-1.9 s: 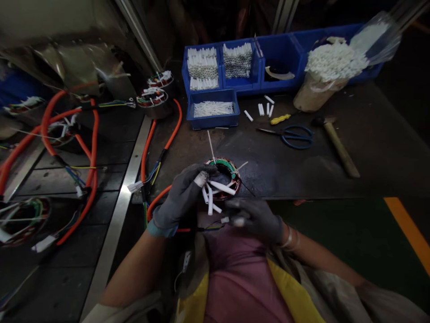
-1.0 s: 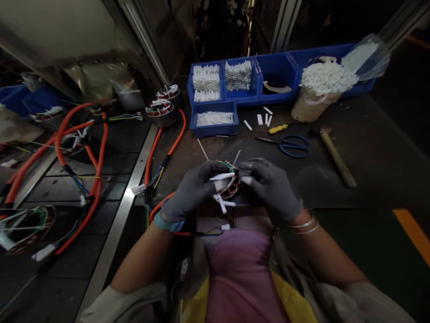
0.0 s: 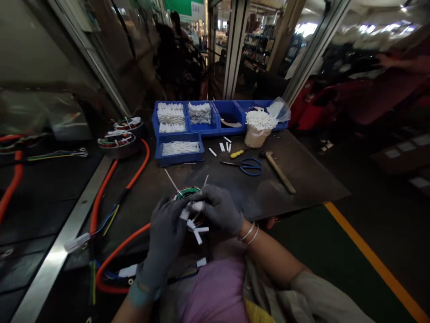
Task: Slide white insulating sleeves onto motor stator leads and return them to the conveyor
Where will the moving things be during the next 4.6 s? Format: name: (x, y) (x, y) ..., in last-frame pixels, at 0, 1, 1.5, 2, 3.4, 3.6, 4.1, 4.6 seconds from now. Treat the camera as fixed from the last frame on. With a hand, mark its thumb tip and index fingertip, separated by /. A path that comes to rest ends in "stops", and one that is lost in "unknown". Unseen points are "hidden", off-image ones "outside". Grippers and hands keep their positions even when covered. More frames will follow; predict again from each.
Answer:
left hand: (187, 206)/(194, 197) (196, 205)/(203, 197) (204, 212)/(209, 201) (202, 206)/(206, 201) (201, 207)/(201, 198) (203, 219)/(205, 211) (202, 208)/(207, 213) (203, 213)/(209, 193)
right hand: (193, 203)/(190, 199) (198, 197)/(208, 205) (204, 215)/(211, 207) (203, 204)/(205, 213) (194, 208)/(202, 203) (197, 209)/(204, 205) (202, 208)/(206, 207) (207, 209)/(205, 201)

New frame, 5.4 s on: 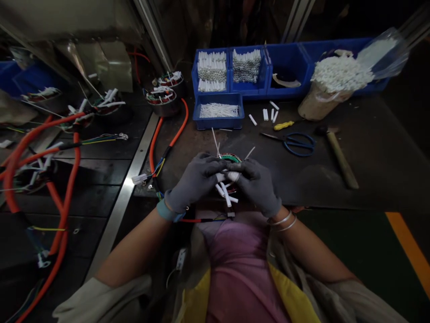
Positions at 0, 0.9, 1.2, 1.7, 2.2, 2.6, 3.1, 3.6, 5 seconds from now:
left hand: (230, 174)/(234, 168) (220, 172)/(222, 171) (227, 173)/(226, 167) (220, 170)/(224, 168) (219, 171)/(220, 171) (222, 174)/(224, 171) (228, 177)/(229, 168) (232, 173)/(231, 172) (233, 178)/(235, 179)
right hand: (229, 172)/(225, 169) (228, 169)/(225, 169) (230, 171)/(221, 165) (227, 173)/(222, 169) (229, 172)/(223, 169) (229, 175)/(225, 169) (232, 176)/(228, 172) (236, 174)/(230, 171) (238, 174)/(232, 177)

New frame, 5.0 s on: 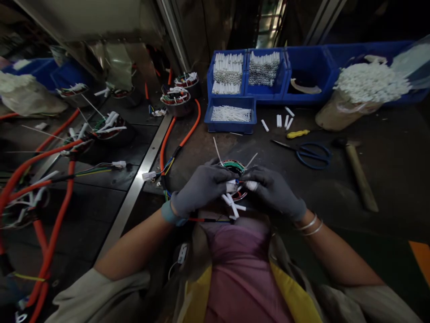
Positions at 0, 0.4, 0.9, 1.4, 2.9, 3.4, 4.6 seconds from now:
left hand: (240, 187)/(242, 187) (240, 185)/(240, 179) (246, 185)/(244, 185) (244, 184)/(246, 184) (227, 192)/(230, 185) (242, 208)/(235, 201) (249, 189)/(246, 187)
right hand: (245, 183)/(239, 185) (246, 183)/(243, 182) (248, 181)/(244, 180) (247, 185)/(245, 185) (239, 196)/(232, 185) (267, 181)/(258, 181) (253, 189)/(245, 188)

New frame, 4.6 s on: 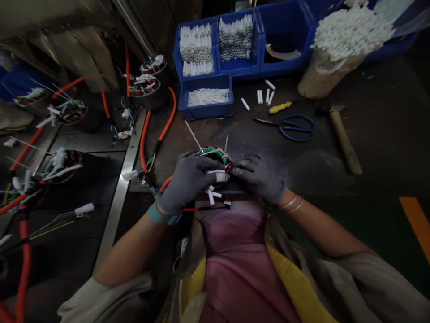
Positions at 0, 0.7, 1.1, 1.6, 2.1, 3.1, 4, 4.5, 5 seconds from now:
left hand: (228, 174)/(227, 172) (218, 165)/(211, 173) (210, 185)/(215, 165) (223, 176)/(215, 169) (208, 183)/(218, 173) (216, 183)/(216, 183) (216, 183)/(219, 182) (220, 183)/(218, 184) (220, 180)/(216, 186)
right hand: (236, 173)/(228, 173) (229, 179)/(222, 177) (226, 176)/(221, 175) (226, 178)/(223, 178) (225, 173)/(226, 171) (228, 176)/(225, 174) (222, 188)/(220, 186) (224, 176)/(229, 175) (234, 152)/(236, 160)

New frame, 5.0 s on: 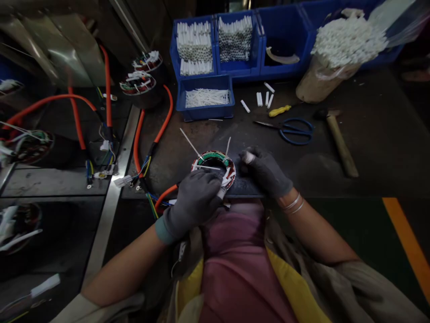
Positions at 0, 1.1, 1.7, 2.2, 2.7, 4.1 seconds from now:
white zip tie: hidden hidden hidden (248, 186) (240, 203) hidden
left hand: (224, 186)/(218, 191) (220, 182)/(221, 185) (222, 184)/(223, 187) (224, 185)/(220, 189) (224, 185)/(219, 189) (219, 189)/(227, 176)
right hand: (238, 157)/(239, 164) (227, 155)/(228, 154) (307, 76)/(306, 66) (270, 211)/(260, 209) (263, 225)/(252, 227) (226, 184)/(227, 186)

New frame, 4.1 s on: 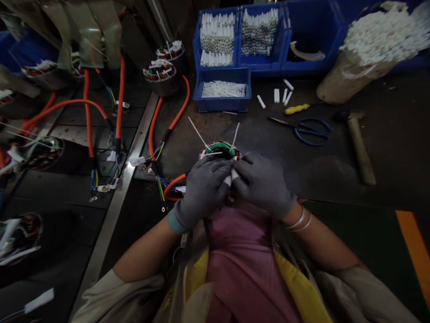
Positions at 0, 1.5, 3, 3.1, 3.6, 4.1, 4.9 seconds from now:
white zip tie: hidden hidden (250, 183) (250, 185) (247, 181) (240, 170) (240, 171)
left hand: (227, 177)/(236, 166) (225, 160)/(224, 168) (227, 159)/(222, 168) (228, 159)/(223, 168) (227, 159)/(224, 166) (231, 166)/(237, 162) (231, 168)/(238, 163)
right hand: (235, 173)/(236, 176) (359, 89)/(364, 93) (275, 201)/(266, 202) (274, 204)/(265, 204) (264, 192)/(258, 193) (249, 168)/(244, 167) (247, 169)/(244, 170)

